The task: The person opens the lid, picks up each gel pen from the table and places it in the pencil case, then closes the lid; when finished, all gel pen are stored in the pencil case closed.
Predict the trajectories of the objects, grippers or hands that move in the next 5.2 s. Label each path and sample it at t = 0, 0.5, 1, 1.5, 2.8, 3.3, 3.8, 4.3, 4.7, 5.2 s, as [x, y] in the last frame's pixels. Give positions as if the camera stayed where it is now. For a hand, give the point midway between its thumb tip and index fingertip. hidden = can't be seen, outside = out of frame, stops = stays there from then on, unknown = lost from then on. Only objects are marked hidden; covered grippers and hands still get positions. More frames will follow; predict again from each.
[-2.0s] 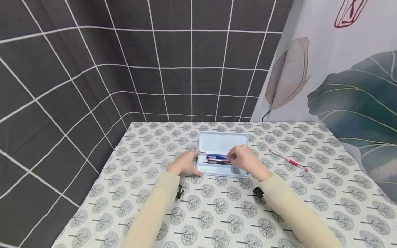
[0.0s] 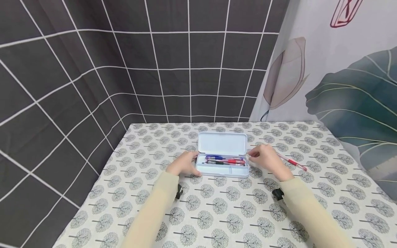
red gel pen: [288, 161] [288, 161] [288, 161] [288, 161] [282, 157] [280, 157] [279, 153] [270, 151] [263, 150] [254, 151]
right hand: [253, 157] [259, 158] [267, 157] [277, 157] [290, 161] [289, 160] [286, 156] [278, 154] [271, 152] [261, 153]

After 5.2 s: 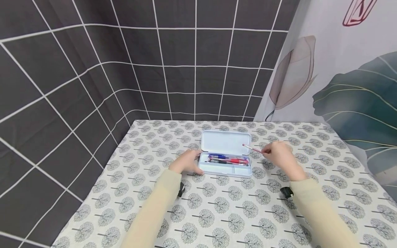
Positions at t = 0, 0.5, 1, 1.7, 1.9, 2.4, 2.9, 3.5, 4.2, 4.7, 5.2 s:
light blue pencil case: [226, 153] [226, 153] [226, 153] [225, 153] [225, 153] [226, 153] [225, 153] [225, 154] [226, 155] [226, 159] [225, 164]
red gel pen: [259, 152] [247, 152] [234, 154] [225, 156] [225, 158] [228, 159] stops
right hand: [266, 154] [252, 154] [240, 156] [232, 158] [231, 159] [231, 153] [234, 140] [233, 126] [232, 133] [230, 142] [229, 152]

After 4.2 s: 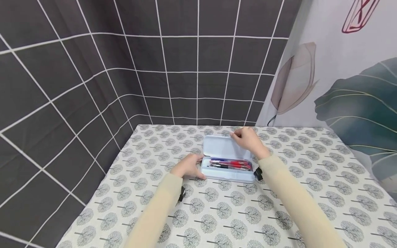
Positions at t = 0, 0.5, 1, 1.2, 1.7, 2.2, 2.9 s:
light blue pencil case: [228, 159] [227, 163] [227, 168] stops
right hand: [234, 137] [232, 146] [231, 156] [231, 161] [231, 169] [231, 175] [232, 177]

